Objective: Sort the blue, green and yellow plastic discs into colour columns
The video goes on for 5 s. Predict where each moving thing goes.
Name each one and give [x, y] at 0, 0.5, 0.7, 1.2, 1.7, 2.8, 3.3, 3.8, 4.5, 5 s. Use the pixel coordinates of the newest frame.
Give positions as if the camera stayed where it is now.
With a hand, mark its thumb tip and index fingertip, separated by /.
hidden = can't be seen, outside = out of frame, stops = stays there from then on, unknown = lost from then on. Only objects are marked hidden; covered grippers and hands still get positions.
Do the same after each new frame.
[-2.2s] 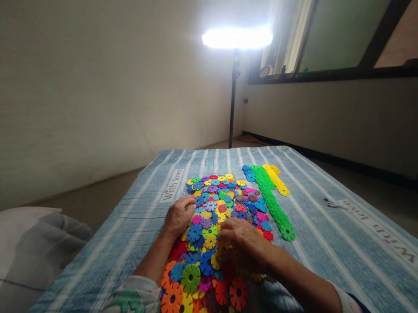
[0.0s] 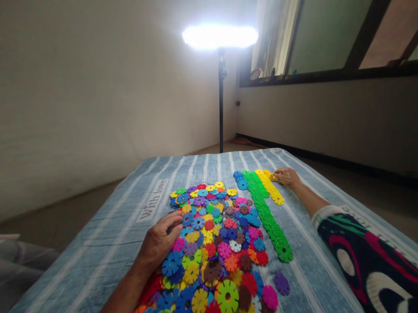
yellow plastic disc: [274, 177] [272, 176] [272, 176] [272, 176] [273, 176] [282, 191] [281, 199] [281, 200] [281, 204] [281, 206]
right hand: [275, 174]/[273, 175] [277, 177]/[272, 173] [276, 179]/[272, 172] [273, 179]/[272, 174] [273, 180]/[273, 175] [284, 191]/[285, 191] [284, 198]/[283, 200] [282, 204]/[281, 198] [261, 218]/[257, 212] [209, 247]/[215, 245]

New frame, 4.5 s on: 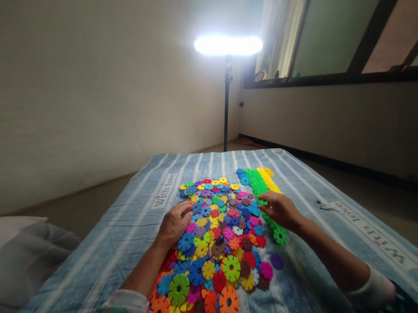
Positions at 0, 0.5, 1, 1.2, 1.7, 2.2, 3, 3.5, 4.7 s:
left hand: [191, 213]/[194, 210] [195, 212]/[196, 210] [209, 226]/[211, 218] [205, 225]/[209, 223] [198, 223]/[199, 227] [196, 224]/[204, 225] [203, 229]/[202, 230] stops
right hand: [261, 207]/[257, 203] [215, 230]/[220, 229] [213, 234]/[219, 233] [219, 228]/[225, 229] [222, 227]/[228, 229] [224, 223]/[224, 225] [212, 228]/[214, 228] [213, 234]/[213, 232] [213, 240]/[217, 235]

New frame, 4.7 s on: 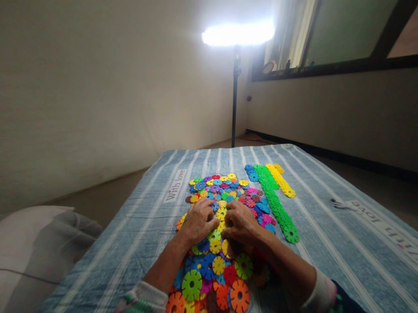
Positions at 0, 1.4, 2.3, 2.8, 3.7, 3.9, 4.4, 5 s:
yellow plastic disc: [222, 216] [225, 213] [225, 212] [225, 211] [226, 209] [226, 209] [285, 183] [290, 191]
left hand: [215, 221]/[211, 224] [217, 217]/[219, 213] [218, 218]/[221, 212] [215, 213]/[218, 216] [224, 214]/[224, 211] [225, 214]/[224, 212] [218, 204]/[216, 207] [202, 198]/[201, 199]
right hand: [222, 233]/[226, 228] [233, 214]/[232, 216] [234, 216]/[229, 216] [233, 215]/[228, 217] [230, 214]/[226, 213] [229, 214]/[226, 215] [287, 185]/[285, 186] [295, 192]/[289, 189]

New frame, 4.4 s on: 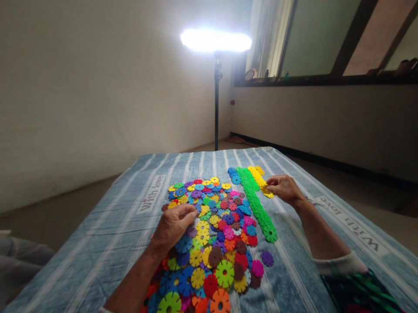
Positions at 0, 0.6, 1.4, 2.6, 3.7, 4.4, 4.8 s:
yellow plastic disc: [265, 186] [271, 194] [272, 197] stops
left hand: [198, 213]/[196, 216] [182, 208]/[181, 208] [181, 209]/[180, 211] [190, 237]/[196, 237] [200, 239]/[201, 230] [209, 230]/[201, 236] [210, 226]/[203, 232]
right hand: [267, 188]/[265, 189] [275, 193]/[269, 191] [276, 195]/[271, 188] [214, 241]/[218, 244] [215, 238]/[218, 243] [215, 237]/[219, 239] [216, 228]/[212, 225]

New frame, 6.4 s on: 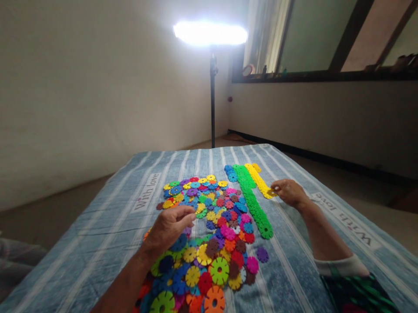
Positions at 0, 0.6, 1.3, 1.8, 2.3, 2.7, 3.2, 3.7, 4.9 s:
yellow plastic disc: [189, 254] [189, 254] [189, 254] [189, 254] [189, 254] [197, 247] [200, 245] [206, 230] [275, 198]
left hand: [196, 217]/[196, 218] [195, 217]/[194, 219] [178, 213]/[178, 216] [188, 225]/[189, 227] [199, 243]/[196, 244] [202, 257]/[200, 254] [199, 246]/[201, 249] [202, 233]/[206, 235] [197, 224]/[197, 229]
right hand: [278, 191]/[271, 192] [277, 195]/[267, 189] [270, 192]/[265, 186] [208, 268]/[211, 263] [206, 255]/[211, 255] [204, 256]/[209, 257] [209, 246]/[204, 247] [214, 229]/[213, 237] [277, 197]/[271, 196]

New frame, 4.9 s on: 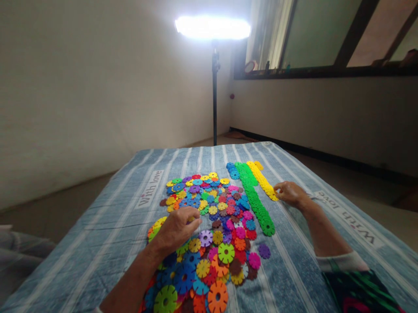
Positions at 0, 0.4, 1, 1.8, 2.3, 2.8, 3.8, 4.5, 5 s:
yellow plastic disc: [214, 175] [214, 175] [214, 175] [214, 175] [214, 175] [214, 175] hidden [210, 205] [203, 248]
left hand: [199, 220]/[199, 225] [197, 220]/[195, 227] [195, 224]/[198, 225] [191, 222]/[193, 219] [197, 205]/[199, 205] [207, 181]/[209, 178] unknown
right hand: [279, 195]/[273, 194] [261, 194]/[258, 193] [217, 237]/[219, 240] [207, 262]/[209, 259] [196, 289]/[203, 272] [190, 289]/[200, 265] [190, 287]/[198, 263] [215, 249]/[211, 245] [217, 251]/[217, 260]

